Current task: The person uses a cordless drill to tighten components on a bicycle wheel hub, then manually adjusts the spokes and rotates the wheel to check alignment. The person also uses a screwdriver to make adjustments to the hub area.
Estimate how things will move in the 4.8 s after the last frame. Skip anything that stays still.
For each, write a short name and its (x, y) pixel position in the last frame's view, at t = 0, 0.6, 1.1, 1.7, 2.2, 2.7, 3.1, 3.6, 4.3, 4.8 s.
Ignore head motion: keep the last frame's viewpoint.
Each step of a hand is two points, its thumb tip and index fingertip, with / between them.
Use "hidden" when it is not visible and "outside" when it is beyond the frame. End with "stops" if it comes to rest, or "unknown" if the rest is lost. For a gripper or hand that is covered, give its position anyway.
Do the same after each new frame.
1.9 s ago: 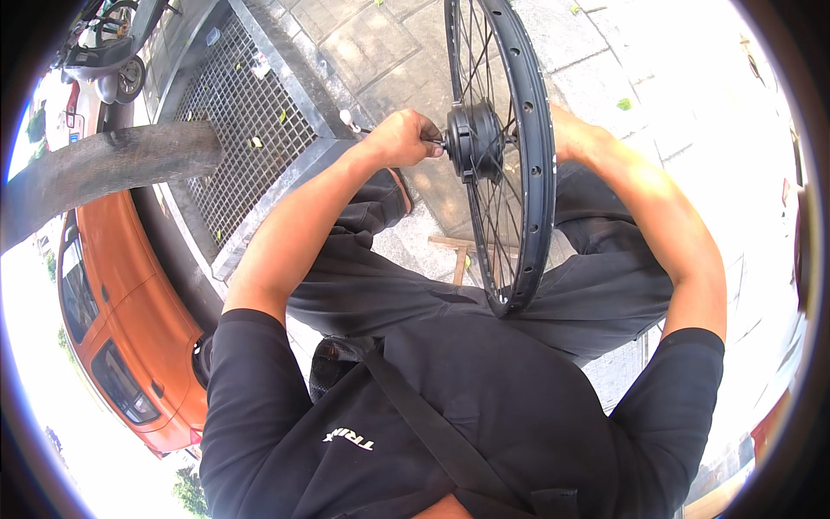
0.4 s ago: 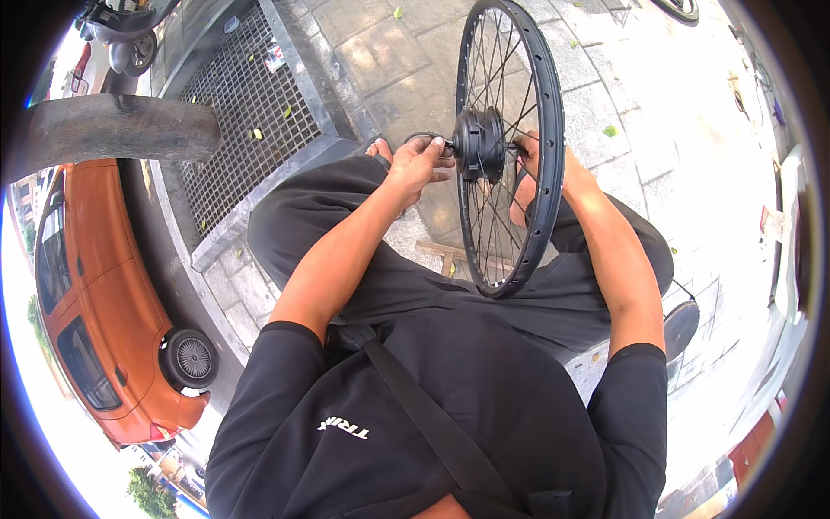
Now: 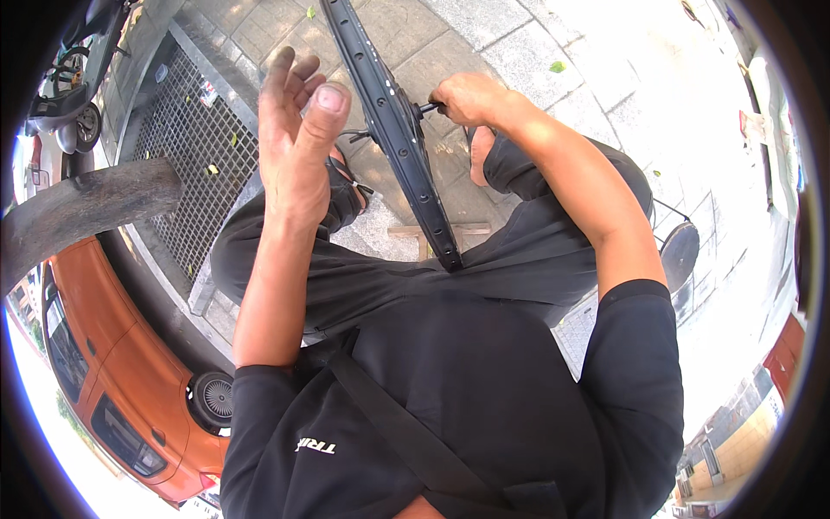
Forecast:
black bicycle wheel with hub motor: (393, 123) (358, 113) (366, 115) (352, 117) (338, 115) (323, 120) (322, 123) (326, 115) (330, 86) (312, 67)
green-handled screwdriver: hidden (554, 192) (543, 184) (570, 151) (625, 74) (440, 124) (474, 63) (437, 89) (598, 62) (372, 116)
left hand: (332, 86)/(288, 57) (240, 61)/(227, 30) (241, 70)/(230, 29) (246, 90)/(222, 55) (262, 50)/(243, 21) (262, 56)/(251, 20) (248, 64)/(237, 29) (242, 66)/(229, 30) (236, 12)/(240, 36) (214, 35)/(193, 59)
right hand: (451, 108)/(444, 106) (551, 143)/(556, 137) (534, 195)/(547, 193) (570, 200)/(568, 209) (632, 80)/(612, 44) (458, 107)/(457, 114) (502, 52)/(484, 60) (458, 91)/(455, 108) (620, 51)/(596, 47) (399, 110)/(398, 122)

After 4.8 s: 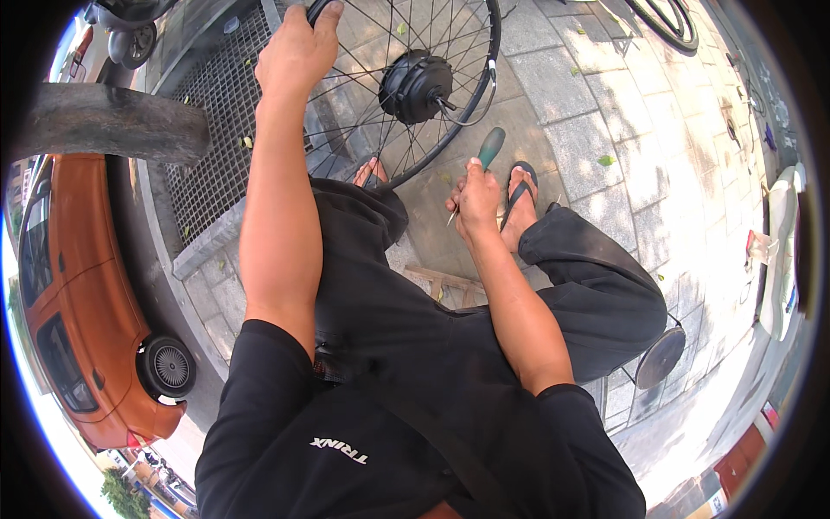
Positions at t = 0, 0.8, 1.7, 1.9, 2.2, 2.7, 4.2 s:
black bicycle wheel with hub motor: (415, 86) (413, 83) (428, 90) (439, 92) (440, 102) (444, 111) (426, 128)
green-handled screwdriver: (481, 165) (466, 120) (428, 254) stops
left hand: (339, 7)/(300, 21) (327, 3)/(292, 27) outside/(347, 23) outside/(378, 21) (427, 5)/(391, 32) (455, 19)/(413, 33) outside/(397, 8)
right hand: (470, 158)/(464, 169) (454, 125)/(455, 138) (471, 157)/(479, 161) (484, 121)/(500, 130) (488, 113)/(494, 124) (468, 144)/(462, 153) (458, 130)/(489, 130)

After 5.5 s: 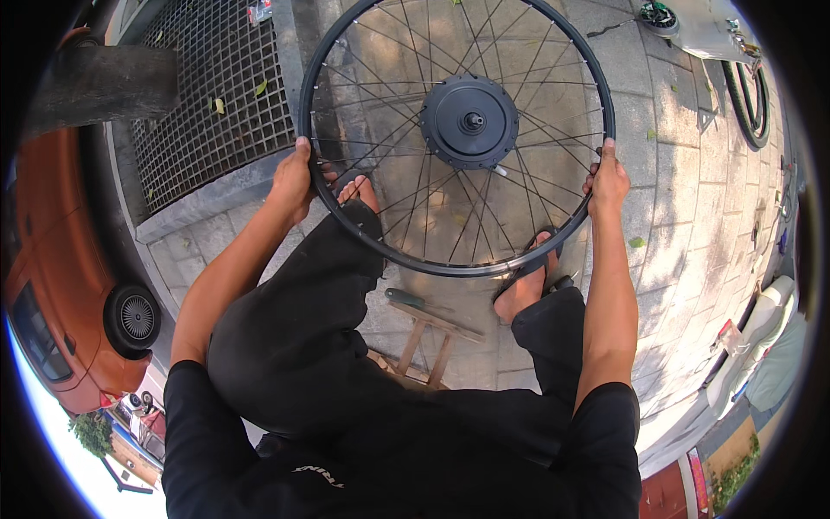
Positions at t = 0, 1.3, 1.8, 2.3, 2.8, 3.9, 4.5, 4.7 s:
black bicycle wheel with hub motor: (469, 123) (509, 109) (537, 91) (496, 129) (493, 129) (499, 257) (504, 281) (499, 275)
left hand: (303, 137)/(321, 154) (350, 115)/(366, 133) (310, 70)/(336, 55) (336, 88)/(342, 100) (339, 91)/(346, 105) (501, 388)/(451, 367) (485, 400)/(451, 380) (471, 398)/(437, 375)
right hand: (611, 140)/(594, 154) (634, 133)/(617, 148) (715, 143)/(699, 117) (630, 145)/(620, 151) (619, 126)/(608, 137) (543, 205)/(522, 218) (507, 252)/(507, 263) (506, 247)/(512, 264)

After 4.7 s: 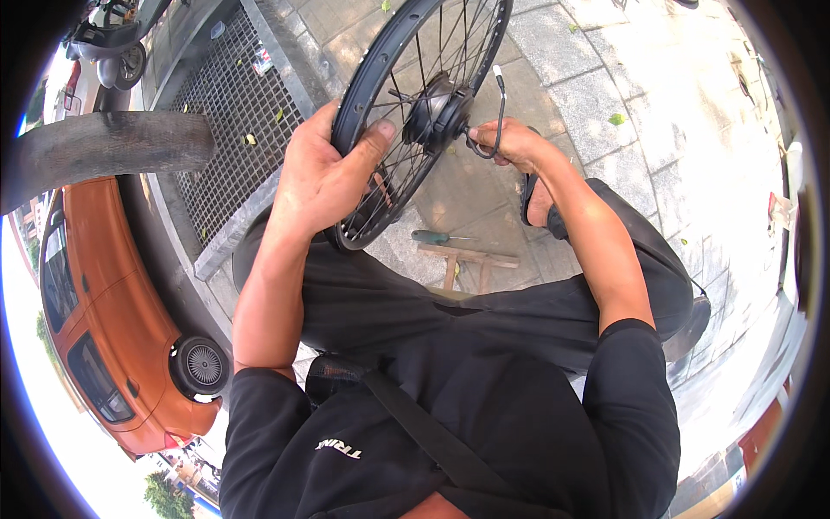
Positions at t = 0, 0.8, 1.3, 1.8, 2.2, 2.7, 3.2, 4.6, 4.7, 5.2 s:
black bicycle wheel with hub motor: (436, 114) (414, 94) (419, 92) (419, 100) (425, 106) (436, 109) (448, 99) (462, 106) (463, 107) (469, 115)
left hand: (393, 127)/(376, 137) (342, 75)/(325, 94) (339, 74)/(328, 90) (370, 73)/(360, 89) (393, 68)/(390, 99) (417, 82)/(398, 110) (418, 40)/(394, 18) (432, 130)/(427, 116) (433, 129)/(427, 123) (429, 140)/(421, 129)
right hand: (469, 133)/(482, 146) (454, 116)/(458, 102) (458, 100)/(462, 128) (467, 113)/(487, 119) (475, 117)/(485, 108) (476, 125)/(490, 124) (450, 154)/(472, 167) (497, 152)/(510, 123) (497, 152)/(510, 124) (507, 93)/(512, 113)

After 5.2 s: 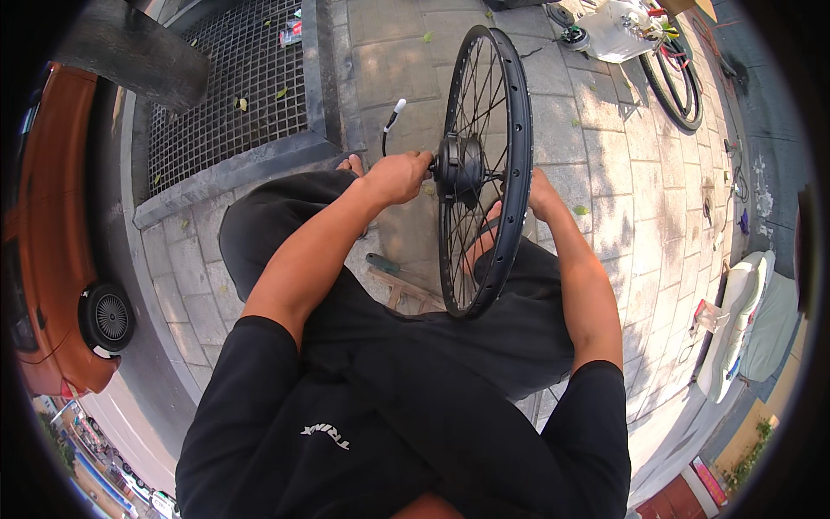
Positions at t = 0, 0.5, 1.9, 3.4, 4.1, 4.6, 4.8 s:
black bicycle wheel with hub motor: (467, 169) (448, 167) (460, 115) (442, 125) (451, 163) (455, 148) (457, 139)
left hand: (425, 178)/(420, 164) (430, 193)/(414, 161) (424, 112)/(392, 103) (433, 125)/(388, 112) (451, 188)/(411, 149) (445, 158)/(416, 138) (430, 205)/(424, 172)
right hand: (507, 163)/(503, 180) (498, 147)/(498, 168) (498, 101)/(491, 118) (481, 109)/(481, 125) (492, 116)/(497, 130) (498, 117)/(520, 96) (520, 82)/(520, 84)

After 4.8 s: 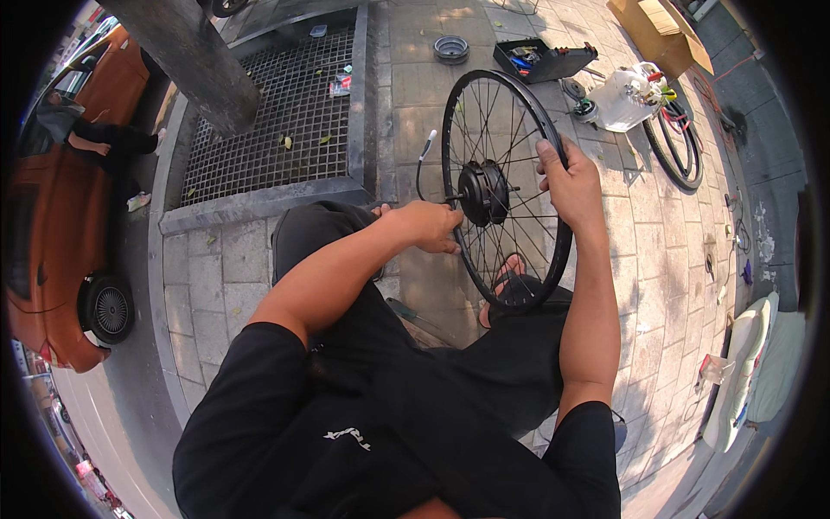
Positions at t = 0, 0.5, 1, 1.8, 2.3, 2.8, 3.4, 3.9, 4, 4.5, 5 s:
black bicycle wheel with hub motor: (486, 192) (474, 189) (465, 199) (473, 193) (481, 194) (490, 196) (480, 198) (482, 205) (482, 205) (485, 201) (488, 208)
left hand: (455, 252)/(452, 223) (482, 208)/(479, 186) (491, 160)/(483, 121) (480, 120)/(478, 100) (474, 111)/(465, 102) (498, 157)/(490, 124) (479, 157)/(473, 158) (467, 154)/(469, 153) (468, 157)/(473, 154) (474, 158)/(477, 146) (469, 174)/(476, 158)
right hand: (542, 143)/(541, 148) (534, 122)/(528, 140) (507, 150)/(509, 136) (524, 170)/(540, 158) (517, 174)/(530, 163) (520, 180)/(533, 179) (475, 174)/(476, 189) (463, 167)/(468, 184) (464, 166)/(467, 182) (478, 169)/(479, 185) (475, 170)/(483, 183)

